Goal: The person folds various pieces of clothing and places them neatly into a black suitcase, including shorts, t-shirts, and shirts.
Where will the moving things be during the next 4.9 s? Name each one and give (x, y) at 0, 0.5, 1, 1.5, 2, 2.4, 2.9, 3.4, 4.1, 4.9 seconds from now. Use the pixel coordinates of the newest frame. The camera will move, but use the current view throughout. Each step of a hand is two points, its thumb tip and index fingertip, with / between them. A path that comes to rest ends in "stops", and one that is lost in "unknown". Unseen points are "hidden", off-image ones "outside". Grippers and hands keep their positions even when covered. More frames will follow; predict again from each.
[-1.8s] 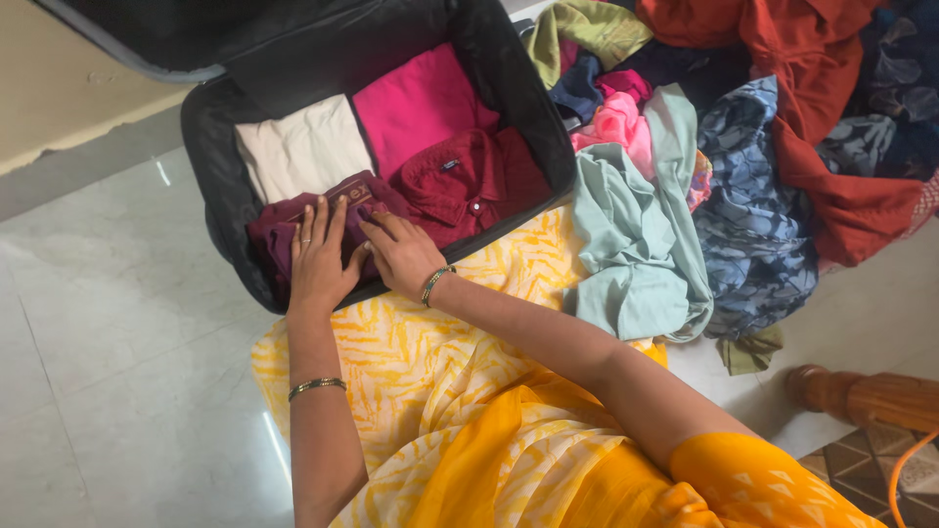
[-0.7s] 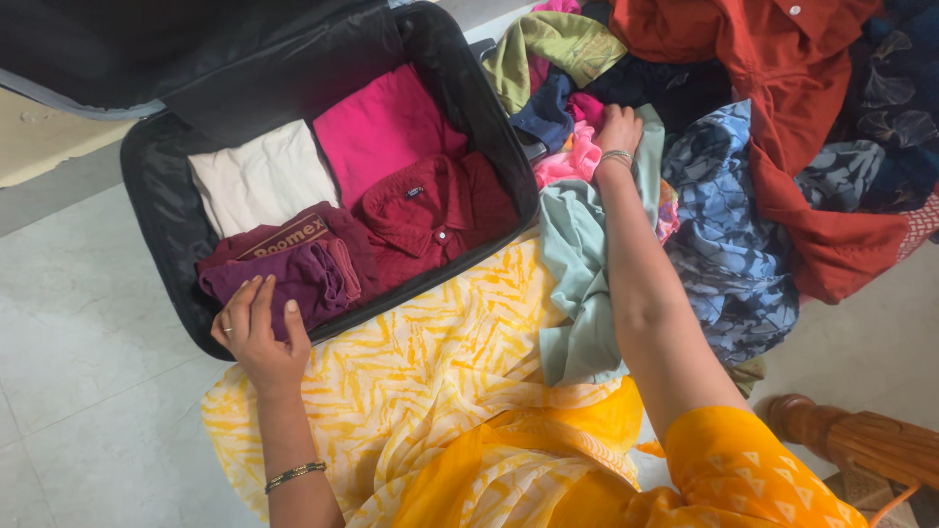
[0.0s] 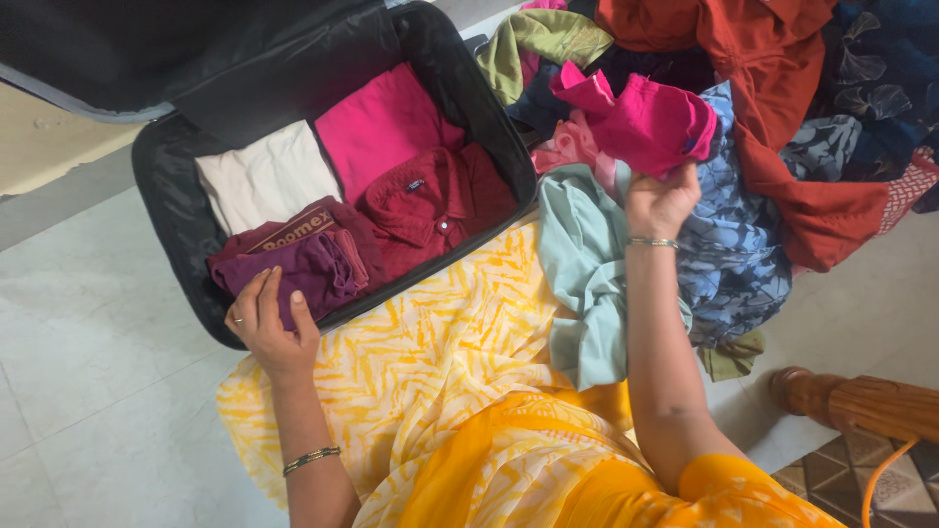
magenta shorts with blue stripe: (646, 122) (502, 199) (432, 314) (432, 299) (433, 313) (423, 313) (437, 341) (432, 331) (432, 333) (440, 333)
left hand: (297, 291)/(279, 270) (322, 294)/(302, 271) (330, 295)/(314, 277) (424, 350)/(413, 346) (480, 379)/(482, 361) (431, 345)/(398, 325) (378, 339)/(374, 317) (383, 326)/(379, 303) (396, 322)/(396, 324) (399, 335)/(410, 303)
right hand: (695, 155)/(686, 137) (527, 268)/(528, 235) (466, 330)/(459, 322) (429, 315)/(436, 275) (458, 319)/(450, 266) (463, 293)/(453, 274) (476, 315)/(465, 291) (468, 314)/(447, 295) (458, 305)/(436, 295) (464, 315)/(439, 294)

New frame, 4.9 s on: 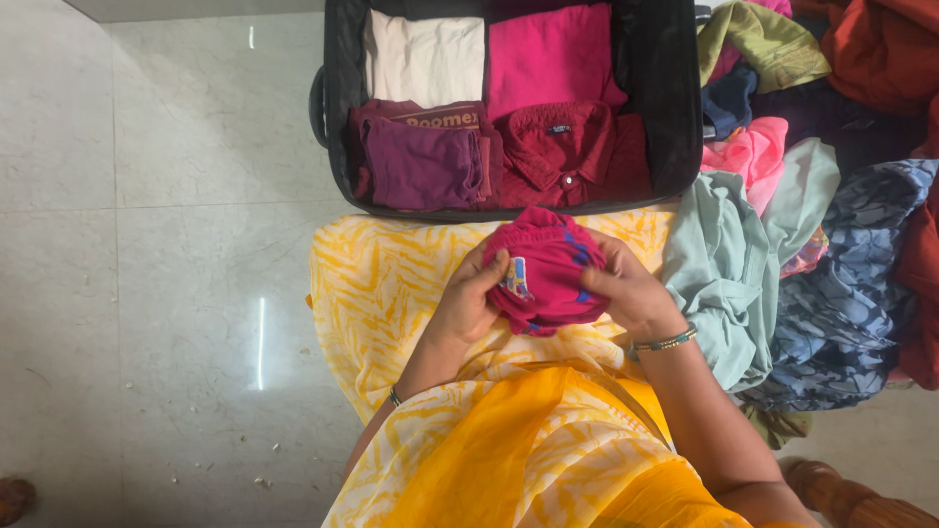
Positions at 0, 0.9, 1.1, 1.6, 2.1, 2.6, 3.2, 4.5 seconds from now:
magenta shorts with blue stripe: (546, 271) (552, 273) (524, 258) (593, 267) (541, 264) (545, 260) (559, 272) (553, 235)
left hand: (509, 256)/(528, 231) (515, 258)/(549, 260) (503, 226)/(521, 210) (502, 262)/(501, 214) (492, 256)/(491, 230) (492, 244)/(495, 223) (538, 294)/(524, 258) (382, 240)/(411, 227)
right hand: (581, 264)/(559, 234) (597, 228)/(595, 197) (559, 310)/(574, 243) (691, 234)/(686, 252) (577, 275)/(604, 211) (591, 237)/(590, 222) (602, 236)/(578, 225) (728, 205)/(712, 195)

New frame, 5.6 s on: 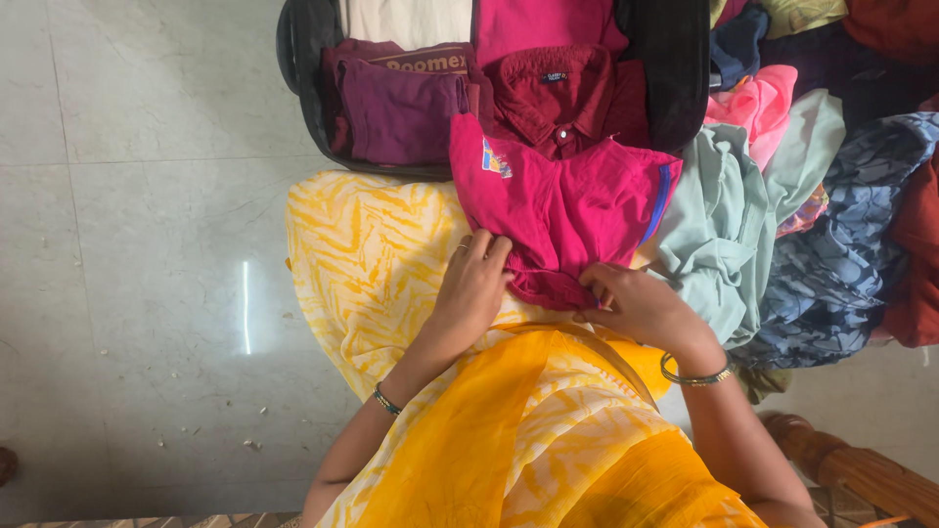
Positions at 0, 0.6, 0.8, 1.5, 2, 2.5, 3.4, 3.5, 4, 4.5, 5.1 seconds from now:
magenta shorts with blue stripe: (565, 217) (568, 206) (615, 217) (506, 189) (513, 226) (514, 231) (498, 237) (499, 238) (500, 247) (540, 272) (604, 265)
left hand: (511, 275)/(509, 247) (472, 252)/(492, 228) (473, 236)/(508, 226) (491, 308)/(496, 289) (489, 331)/(513, 303) (492, 341)/(527, 329) (466, 222)/(462, 216) (449, 189)/(440, 177) (450, 163)/(434, 134) (553, 293)/(571, 192) (580, 271)/(565, 231)
right hand: (577, 317)/(587, 285) (692, 242)/(703, 229) (783, 247)/(787, 215) (627, 263)/(602, 238) (613, 276)/(610, 246) (608, 276)/(615, 266) (527, 306)/(514, 280) (526, 312)/(508, 291) (522, 335)/(500, 324) (578, 290)/(568, 250) (628, 222)/(644, 193)

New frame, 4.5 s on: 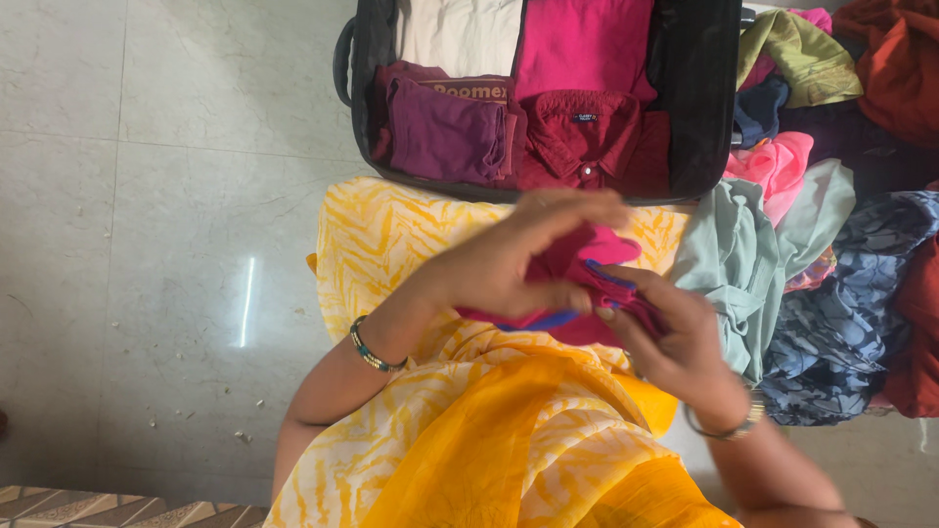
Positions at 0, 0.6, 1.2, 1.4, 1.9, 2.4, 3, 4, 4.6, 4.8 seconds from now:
magenta shorts with blue stripe: (575, 290) (646, 290) (641, 281) (634, 282) (647, 228) (677, 197) (655, 215) (632, 270) (550, 236) (530, 278)
left hand: (590, 311)/(622, 217) (621, 293)/(616, 252) (604, 279)/(628, 266) (594, 264)/(616, 249) (598, 231)/(634, 123) (586, 207)/(587, 181) (611, 221)/(605, 197) (571, 292)/(581, 280) (499, 284)/(519, 272) (483, 337)/(492, 321)
right hand: (605, 313)/(601, 274) (672, 253)/(693, 226) (650, 262)/(658, 212) (645, 264)/(647, 222) (660, 226)/(666, 191) (690, 196)/(718, 164) (692, 219)/(715, 191) (714, 294)/(702, 276) (611, 350)/(579, 329) (570, 381)/(546, 360)

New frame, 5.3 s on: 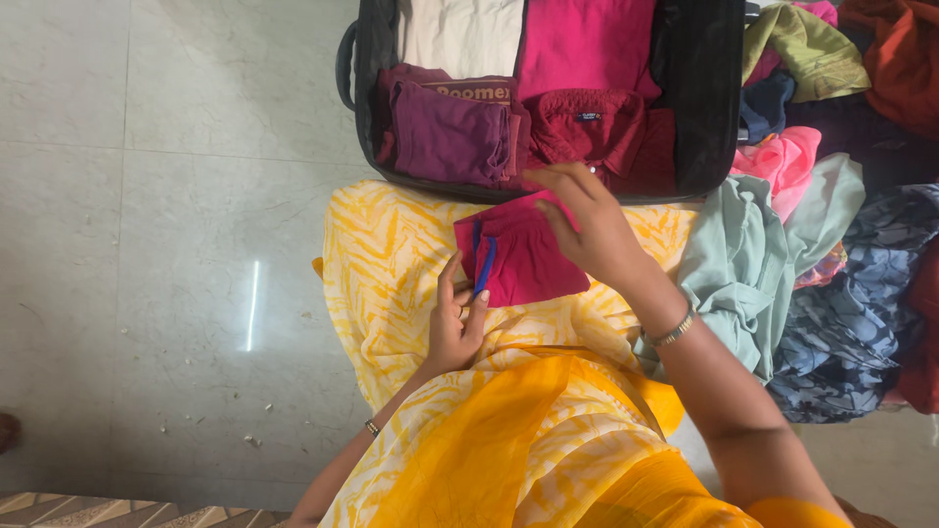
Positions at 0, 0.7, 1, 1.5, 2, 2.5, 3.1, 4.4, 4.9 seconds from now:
magenta shorts with blue stripe: (521, 252) (507, 235) (505, 235) (607, 140) (435, 133) (449, 120) (460, 126) (448, 130) (448, 130)
rust-red shirt: (902, 66) (902, 66) (902, 66) (902, 66) (902, 66) (902, 66) (902, 66) outside (870, 116)
left hand: (486, 296)/(461, 253) (494, 268)/(475, 209) (475, 224)/(462, 188) (331, 187)/(314, 159) (346, 175)/(345, 153) (462, 143)/(466, 123) (461, 148)/(454, 112) (468, 163)/(466, 136) (470, 157)/(467, 132)
right hand: (539, 206)/(529, 176) (516, 270)/(502, 235) (514, 276)/(498, 232) (638, 162)/(620, 139) (415, 196)/(433, 136) (422, 194)/(422, 143) (457, 206)/(457, 173) (785, 174)/(783, 151) (925, 115)/outside

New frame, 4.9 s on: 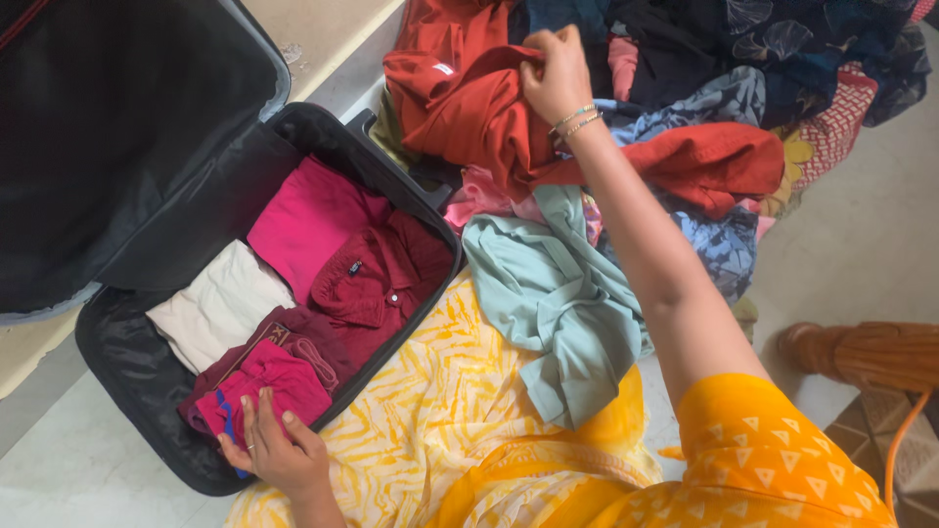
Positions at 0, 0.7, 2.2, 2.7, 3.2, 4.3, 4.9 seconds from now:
rust-red shirt: (491, 110) (498, 131) stops
small dark blue underwear: (565, 21) (571, 45) outside outside outside outside (333, 472)
left hand: (284, 408)/(266, 391) (281, 402)/(264, 385) (328, 460)/(323, 461) (361, 484)/(328, 462) (328, 489)/(320, 472) (280, 517)/outside (386, 452)/(366, 451)
right hand: (528, 65)/(529, 43) (568, 86)/(570, 74) (381, 454)/(363, 430) (402, 430)/(388, 422) (410, 452)/(381, 448) (423, 378)/(389, 385) (462, 388)/(433, 374)

